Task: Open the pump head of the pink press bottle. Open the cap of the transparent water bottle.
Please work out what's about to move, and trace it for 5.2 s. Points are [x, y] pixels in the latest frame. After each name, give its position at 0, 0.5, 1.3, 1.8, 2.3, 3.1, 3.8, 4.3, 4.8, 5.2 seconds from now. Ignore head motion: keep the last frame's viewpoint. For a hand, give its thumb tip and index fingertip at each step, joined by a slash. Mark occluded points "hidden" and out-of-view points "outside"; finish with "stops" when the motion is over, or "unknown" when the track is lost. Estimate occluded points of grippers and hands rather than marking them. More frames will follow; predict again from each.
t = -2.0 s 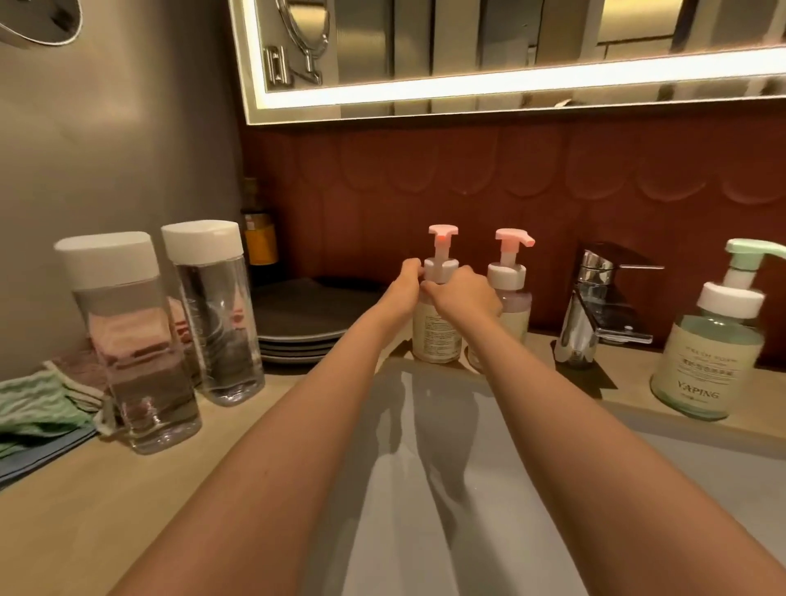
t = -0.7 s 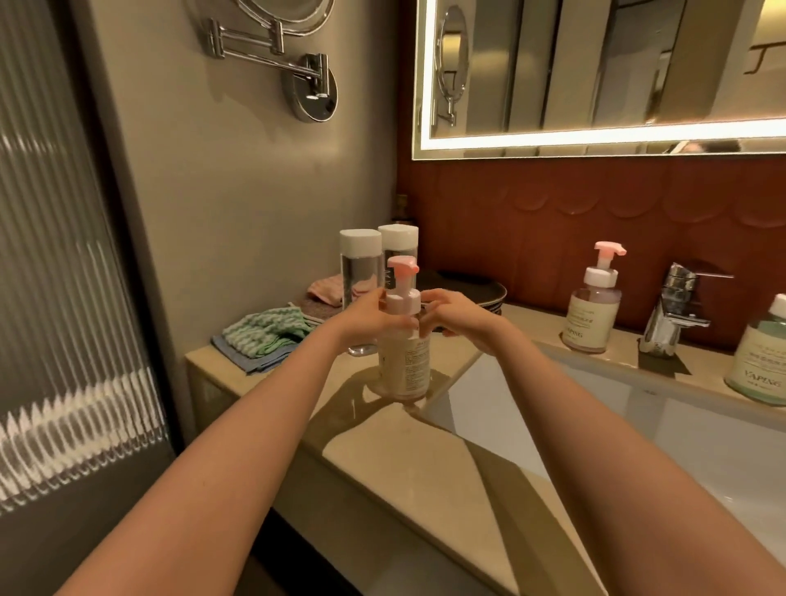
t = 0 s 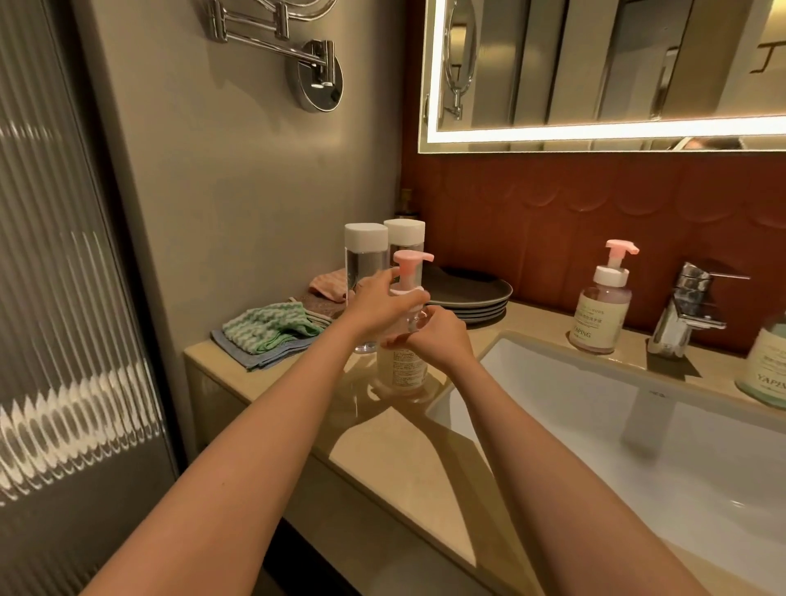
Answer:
pink press bottle: [402, 358] [401, 357] [403, 353] [402, 352] [397, 351] [361, 366] [361, 359] stops
pink and white pump head: [409, 280] [406, 280] [406, 273] [360, 188] [311, 250] [318, 358] stops
transparent water bottle: [366, 291] [366, 291] [366, 291] [366, 291] [366, 291] [366, 291] [366, 291] [365, 289] [390, 258] [439, 289]
white water bottle cap: [366, 236] [366, 236] [366, 236] [366, 236] [366, 236] [366, 236] [366, 236] [367, 237] [396, 192] [440, 212]
left hand: [430, 289]/[407, 272] [411, 281]/[407, 272] [419, 279]/[404, 261] [370, 181]/[356, 180] [316, 239]/[295, 240] [328, 339]/[312, 363] [349, 237]/[326, 231] [382, 248]/[358, 235] [413, 204]/[379, 186] [466, 222]/[453, 182]
right hand: [381, 340]/[402, 321] [379, 340]/[403, 319] [379, 339]/[403, 319] [377, 339]/[403, 323] [371, 343]/[397, 326] [344, 362]/[365, 318] [389, 278]/[391, 267] [359, 274]/[378, 259] [371, 229]/[406, 211] [414, 259]/[435, 238]

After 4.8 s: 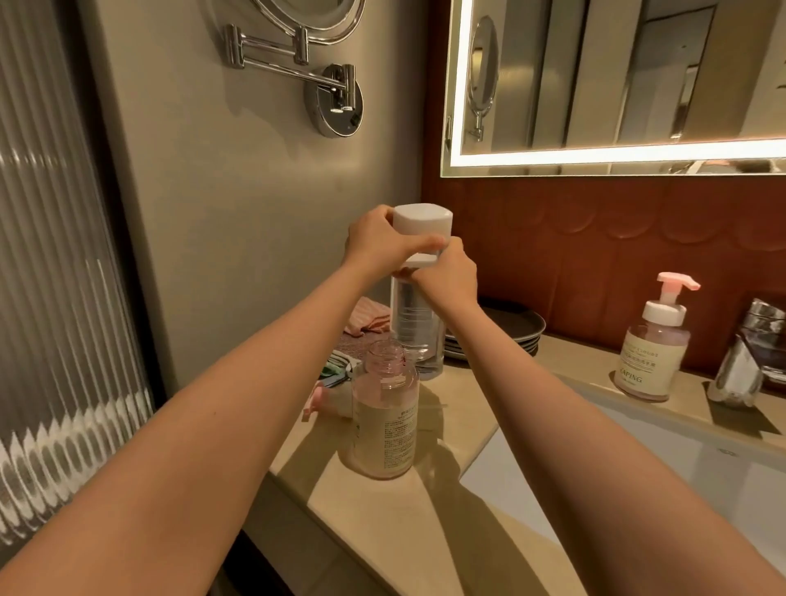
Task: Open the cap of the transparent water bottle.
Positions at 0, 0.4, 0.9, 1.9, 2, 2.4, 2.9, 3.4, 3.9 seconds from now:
transparent water bottle: [416, 295] [476, 336] [510, 451] [498, 451] [497, 450] [492, 443] [472, 424] [460, 417] [459, 415]
white water bottle cap: [422, 222] [480, 248] [534, 339] [520, 349] [525, 351] [512, 334] [409, 286] [300, 428] [313, 441]
left hand: [443, 237]/[404, 216] [510, 261]/[491, 213] [566, 354]/[570, 314] [577, 318]/[505, 320] [589, 319]/[470, 324] [547, 338]/[501, 302] [427, 265]/[379, 251] [323, 420]/[296, 393] [333, 449]/[296, 408]
right hand: [396, 264]/[433, 243] [447, 301]/[469, 275] [491, 416]/[499, 365] [468, 399]/[501, 355] [466, 398]/[500, 355] [456, 393]/[492, 354] [434, 370]/[479, 348] [422, 367]/[473, 346] [426, 364]/[470, 340]

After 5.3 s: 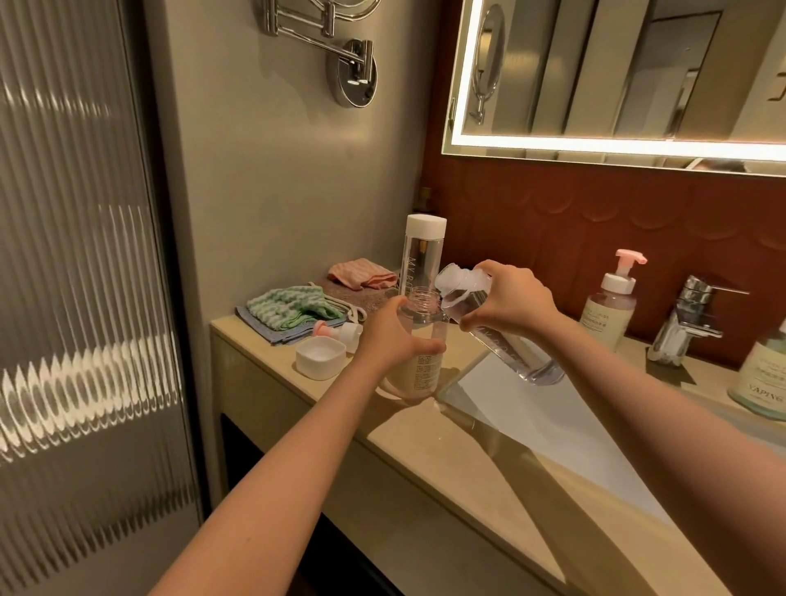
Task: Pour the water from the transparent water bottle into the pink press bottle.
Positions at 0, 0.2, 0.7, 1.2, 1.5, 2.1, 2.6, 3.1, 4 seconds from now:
transparent water bottle: [504, 329] [504, 326] [508, 320] [508, 319] [507, 316] [507, 315] [508, 314] [509, 311] [511, 307]
right hand: [455, 323]/[468, 277] [459, 325]/[470, 280] [466, 320]/[471, 272] [468, 320]/[471, 271] [468, 321]/[470, 270] [470, 319]/[473, 271] stops

